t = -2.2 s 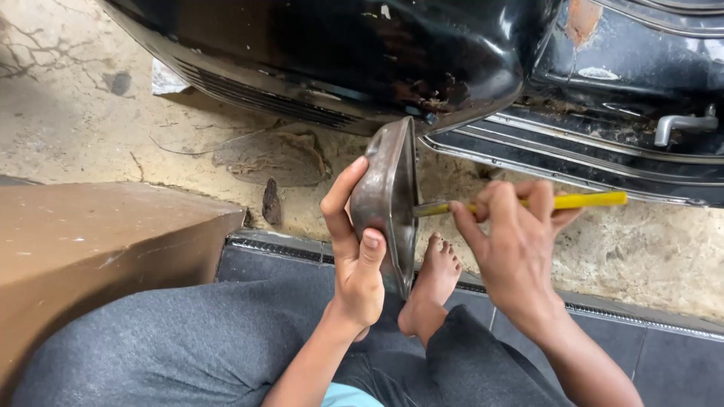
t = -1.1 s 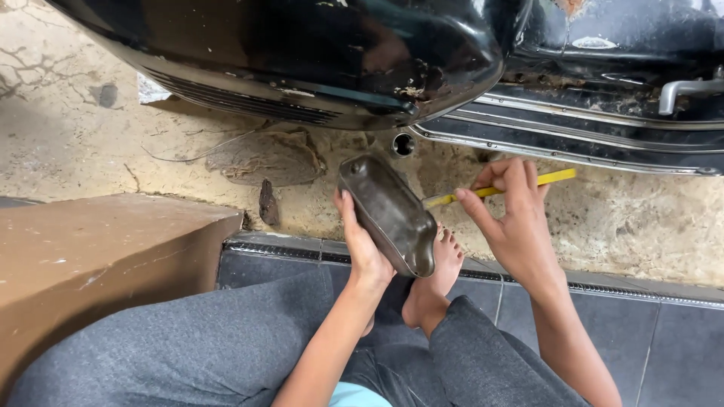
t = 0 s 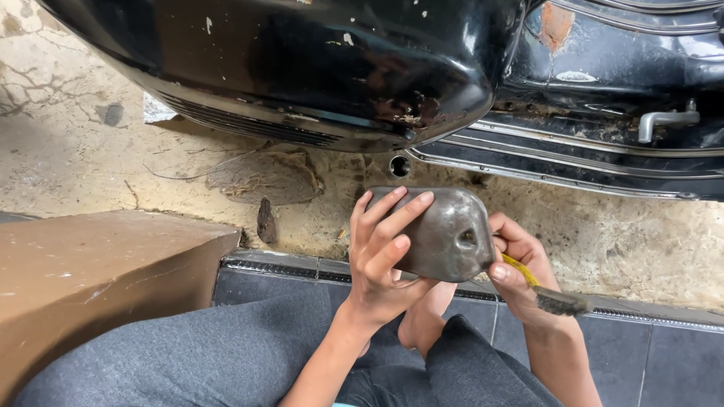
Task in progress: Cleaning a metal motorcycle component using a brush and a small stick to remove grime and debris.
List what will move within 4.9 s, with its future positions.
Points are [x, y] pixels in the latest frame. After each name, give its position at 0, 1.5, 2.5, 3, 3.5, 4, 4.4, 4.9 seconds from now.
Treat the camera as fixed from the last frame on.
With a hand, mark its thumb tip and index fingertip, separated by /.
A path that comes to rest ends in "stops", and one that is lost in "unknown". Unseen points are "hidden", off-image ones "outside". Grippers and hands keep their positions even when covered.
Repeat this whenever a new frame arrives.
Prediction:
grey metal cover: [436, 234] [430, 255] [433, 281] [425, 286] [424, 298] [413, 293] stops
yellow-handled wire brush: [527, 277] [530, 245] [490, 239] [528, 232] [517, 260] [497, 253] [511, 229] [510, 229]
left hand: [463, 257]/[411, 239] [366, 227]/[414, 225] [468, 343]/[452, 225] [458, 335]/[449, 229] [453, 341]/[448, 240] [443, 332]/[435, 234] [440, 325]/[436, 235] [443, 326]/[437, 232]
right hand: [491, 265]/[478, 239] [478, 251]/[481, 248] [452, 275]/[461, 230] [468, 248]/[492, 280] [458, 275]/[480, 311] [443, 272]/[464, 310] [462, 241]/[483, 271] [463, 246]/[486, 270]

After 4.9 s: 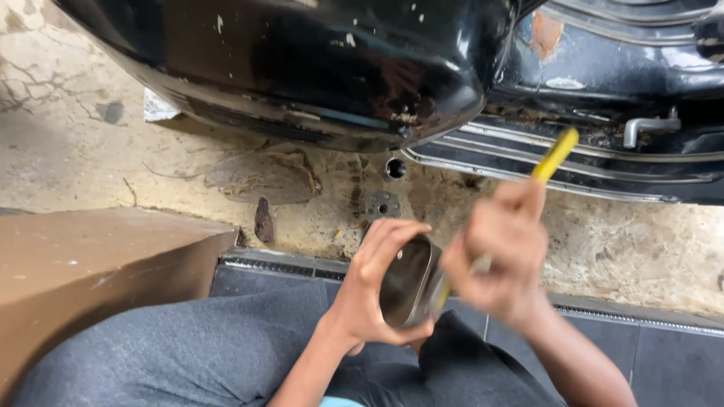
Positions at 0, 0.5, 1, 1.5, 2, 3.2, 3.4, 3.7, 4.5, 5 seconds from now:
grey metal cover: [409, 284] [411, 283] [407, 273] [405, 276] [400, 276] [418, 299] [421, 303] [424, 306] [408, 277] [405, 275]
yellow-handled wire brush: [500, 226] [499, 235] [503, 231] [474, 258] [463, 256] [495, 210] [493, 217] [491, 222] [491, 215] [476, 214]
left hand: [436, 321]/[431, 229] [435, 320]/[432, 227] [435, 309]/[427, 217] [426, 315]/[429, 225] [421, 298]/[425, 228] [431, 344]/[448, 252] [433, 352]/[454, 258] [435, 355]/[456, 260] [430, 310]/[425, 228] [430, 310]/[427, 230]
right hand: [456, 243]/[477, 265] [455, 257]/[476, 284] [454, 249]/[481, 277] [427, 274]/[447, 299] [417, 272]/[438, 297] [492, 182]/[512, 196] [485, 195]/[502, 207] [484, 206]/[502, 219] [452, 214]/[475, 240] [441, 223]/[466, 245]

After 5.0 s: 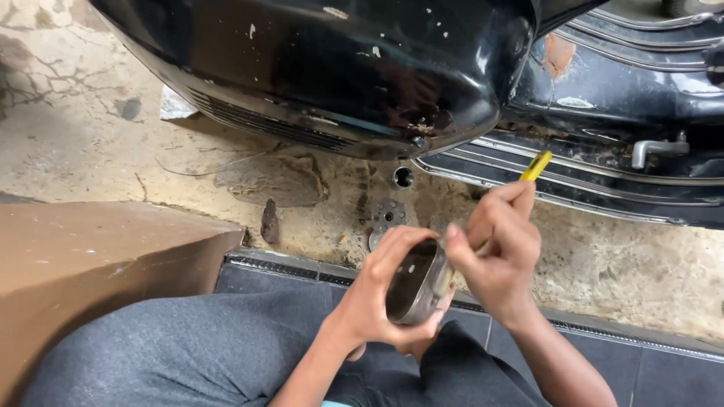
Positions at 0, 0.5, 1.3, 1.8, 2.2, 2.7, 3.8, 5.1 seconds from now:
grey metal cover: [416, 283] [414, 280] [412, 279] [408, 276] [403, 277] [400, 283] [400, 273] [424, 280]
yellow-handled wire brush: [489, 226] [481, 231] [485, 218] [477, 221] [463, 253] [464, 251] [463, 239] [498, 257]
left hand: [439, 318]/[440, 240] [435, 315]/[436, 236] [432, 309]/[433, 236] [428, 306]/[430, 234] [424, 315]/[431, 236] [422, 322]/[427, 237] [426, 312]/[424, 228] [446, 316]/[441, 237]
right hand: [453, 233]/[478, 256] [448, 234]/[472, 251] [449, 226]/[474, 243] [441, 229]/[466, 244] [418, 265]/[443, 291] [416, 267]/[430, 278] [416, 239]/[437, 262] [464, 269]/[488, 285]

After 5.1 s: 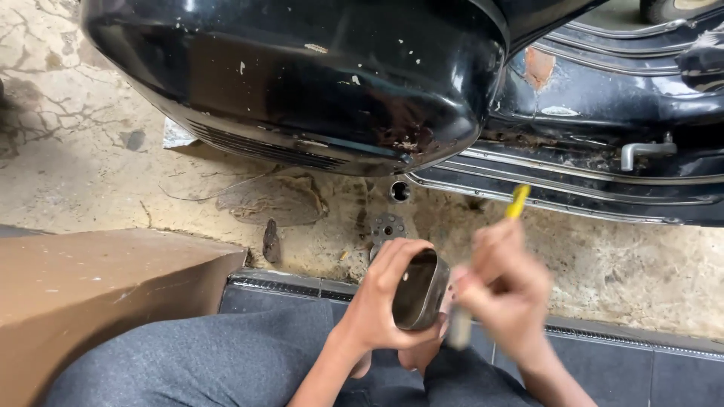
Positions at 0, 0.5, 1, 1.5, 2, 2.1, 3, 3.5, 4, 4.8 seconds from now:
yellow-handled wire brush: [490, 266] [473, 253] [468, 254] [466, 261] [464, 261] [475, 238] [460, 267] [472, 269] [482, 226] [462, 260]
left hand: [444, 325]/[435, 248] [440, 325]/[430, 246] [433, 328]/[429, 244] [428, 315]/[426, 242] [427, 319]/[424, 244] [436, 315]/[426, 243] [434, 325]/[426, 246] [434, 331]/[435, 253] [436, 323]/[431, 246] [428, 321]/[423, 243]
right hand: [458, 279]/[482, 293] [442, 254]/[462, 275] [432, 264]/[453, 281] [425, 275]/[447, 294] [423, 276]/[444, 294] [448, 242]/[467, 253] [422, 278]/[442, 304] [433, 282]/[445, 299] [455, 233]/[474, 247] [429, 273]/[448, 290]

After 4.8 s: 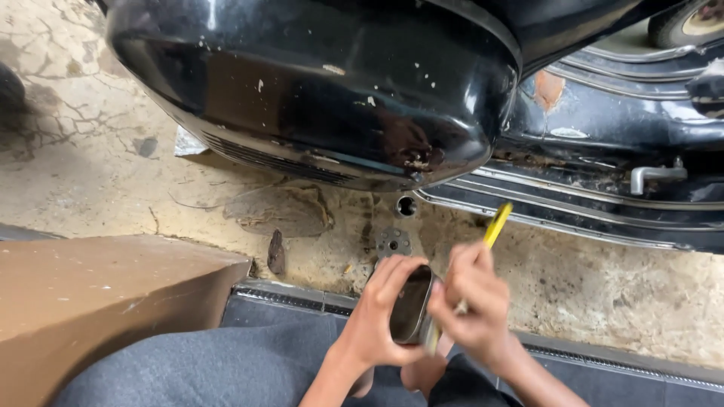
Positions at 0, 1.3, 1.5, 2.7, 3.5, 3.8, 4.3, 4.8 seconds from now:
yellow-handled wire brush: [466, 280] [465, 281] [467, 264] [466, 257] [466, 258] [469, 257] [458, 264] [466, 277]
right hand: [433, 292]/[452, 310] [433, 281]/[453, 300] [434, 276]/[453, 288] [441, 250]/[460, 273] [441, 249]/[460, 274] [441, 246]/[461, 272] [425, 258]/[449, 281] [430, 273]/[451, 305]

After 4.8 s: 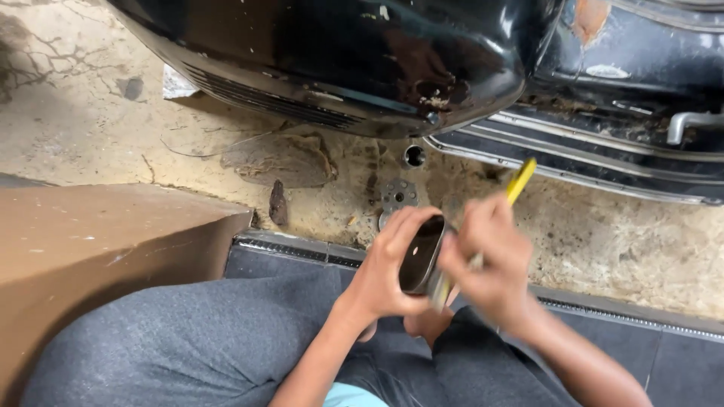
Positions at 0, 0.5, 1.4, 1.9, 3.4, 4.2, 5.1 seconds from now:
grey metal cover: [423, 256] [423, 260] [423, 258] [425, 259] [444, 292] [451, 314] [459, 310]
yellow-handled wire brush: [483, 235] [483, 224] [495, 203] [497, 201] [510, 222] [490, 253] [491, 250]
left hand: [443, 300]/[444, 212] [446, 300]/[441, 217] [448, 292]/[441, 218] [450, 289]/[443, 215] [463, 328]/[466, 240] [464, 361]/[484, 268] [475, 358]/[490, 263]
right hand: [443, 230]/[465, 264] [443, 219]/[468, 250] [459, 196]/[483, 230] [464, 194]/[488, 223] [501, 209]/[527, 224] [476, 239]/[504, 257] [479, 235]/[504, 250]

